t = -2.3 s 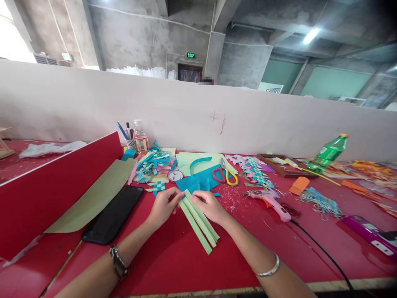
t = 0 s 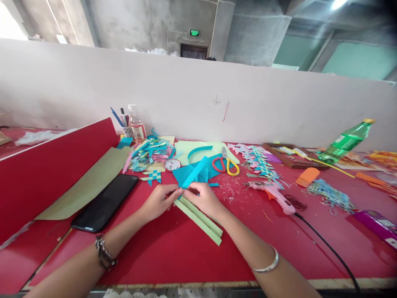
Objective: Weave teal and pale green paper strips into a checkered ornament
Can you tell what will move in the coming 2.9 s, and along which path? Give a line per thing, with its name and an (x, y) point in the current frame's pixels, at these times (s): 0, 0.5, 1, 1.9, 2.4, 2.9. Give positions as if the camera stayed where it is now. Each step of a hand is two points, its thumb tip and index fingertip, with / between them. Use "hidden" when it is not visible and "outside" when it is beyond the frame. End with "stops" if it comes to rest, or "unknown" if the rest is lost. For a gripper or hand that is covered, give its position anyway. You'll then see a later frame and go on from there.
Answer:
short teal paper strip: (195, 172) (189, 177) (194, 174) (189, 175) (190, 175) (188, 178)

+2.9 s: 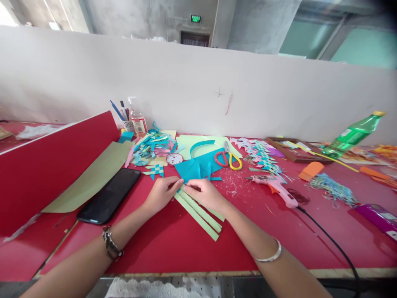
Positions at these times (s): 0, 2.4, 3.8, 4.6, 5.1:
bunch of pale green paper strips: (198, 212) (191, 196) (189, 218) (196, 224) (196, 225)
short teal paper strip: (191, 172) (182, 162) (172, 193) (172, 197) (169, 197)
left hand: (183, 182)/(174, 193) (174, 173)/(169, 185) (172, 208)/(168, 219) (171, 213)/(170, 215) (170, 225)/(174, 215)
right hand: (185, 187)/(191, 196) (252, 198)/(218, 198) (198, 213)/(192, 208) (213, 246)/(206, 207) (177, 269)/(177, 227)

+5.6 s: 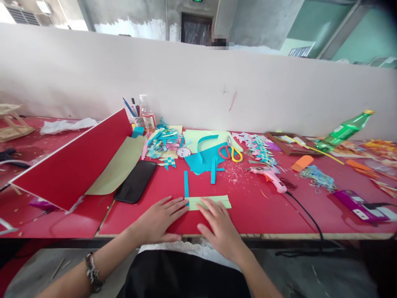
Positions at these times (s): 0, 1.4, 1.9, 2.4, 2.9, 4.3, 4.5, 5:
left hand: (181, 240)/(192, 209) (197, 206)/(189, 207) (189, 201)/(188, 207) (187, 200)/(186, 208) (188, 200)/(186, 208) (186, 201)/(185, 210) (186, 201)/(185, 210) (190, 204)/(185, 211)
right hand: (200, 223)/(196, 204) (206, 197)/(209, 205) (211, 207)/(210, 214) (217, 201)/(221, 200) (214, 204)/(213, 198) (220, 196)/(212, 193) (215, 191)/(211, 191) (201, 186)/(199, 186)

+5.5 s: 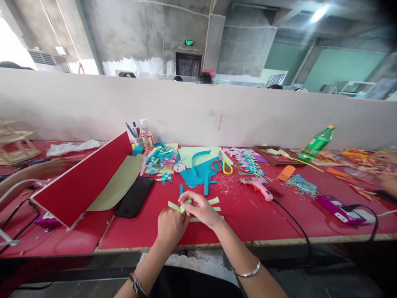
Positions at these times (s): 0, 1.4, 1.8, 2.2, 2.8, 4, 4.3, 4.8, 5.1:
long teal paper strip: (207, 184) (207, 184) (207, 184) (207, 184) (207, 184) (207, 184) (206, 182) (211, 180) (190, 199)
right hand: (183, 204)/(180, 202) (204, 211)/(202, 207) (206, 203)/(202, 195) (183, 199)/(180, 196) (186, 197)/(181, 197) (203, 191)/(202, 189) (205, 192)/(206, 189) (208, 188)/(210, 190) (197, 211)/(192, 211)

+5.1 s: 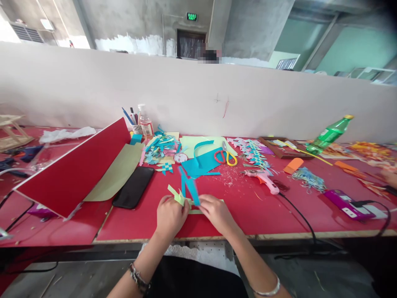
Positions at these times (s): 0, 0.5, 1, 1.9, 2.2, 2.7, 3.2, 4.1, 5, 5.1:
bunch of pale green paper strips: (191, 206) (190, 203) (188, 203) (190, 204) (189, 204) (189, 204) (186, 203) (200, 203) (199, 202) (199, 208)
long teal paper strip: (193, 192) (197, 209) (198, 212) (195, 212) (194, 220) (193, 215) (195, 224) (184, 221) (188, 222) (189, 222)
left hand: (186, 200)/(181, 210) (185, 199)/(181, 208) (184, 199)/(181, 208) (184, 199)/(180, 209) (184, 199)/(180, 208) (184, 200)/(179, 210) (188, 201)/(185, 206) (181, 210)/(184, 206) stops
right hand: (200, 203)/(194, 203) (202, 212)/(191, 201) (201, 212)/(189, 209) (199, 220)/(188, 220) (200, 216)/(189, 211) (200, 213)/(192, 212) (200, 210)/(192, 208) (198, 208)/(190, 204) (192, 200)/(188, 196) (190, 203)/(187, 198)

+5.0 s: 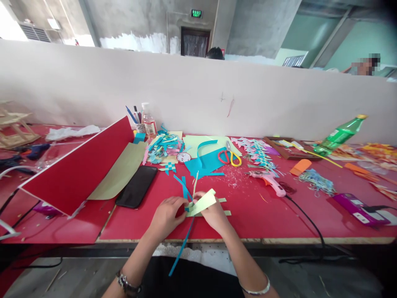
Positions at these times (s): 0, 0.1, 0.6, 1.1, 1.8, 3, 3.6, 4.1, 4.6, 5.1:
bunch of pale green paper strips: (202, 204) (202, 209) (205, 202) (206, 202) (204, 209) (206, 208) stops
long teal paper strip: (191, 223) (192, 223) (199, 225) (200, 232) (201, 236) stops
right hand: (196, 201)/(191, 197) (194, 204)/(191, 199) (199, 205)/(199, 201) (195, 214)/(197, 209) (218, 206)/(209, 205) (216, 208)/(218, 206) (216, 207)/(218, 209) (219, 208)/(219, 207) (220, 206)/(221, 209) (216, 201)/(214, 205)

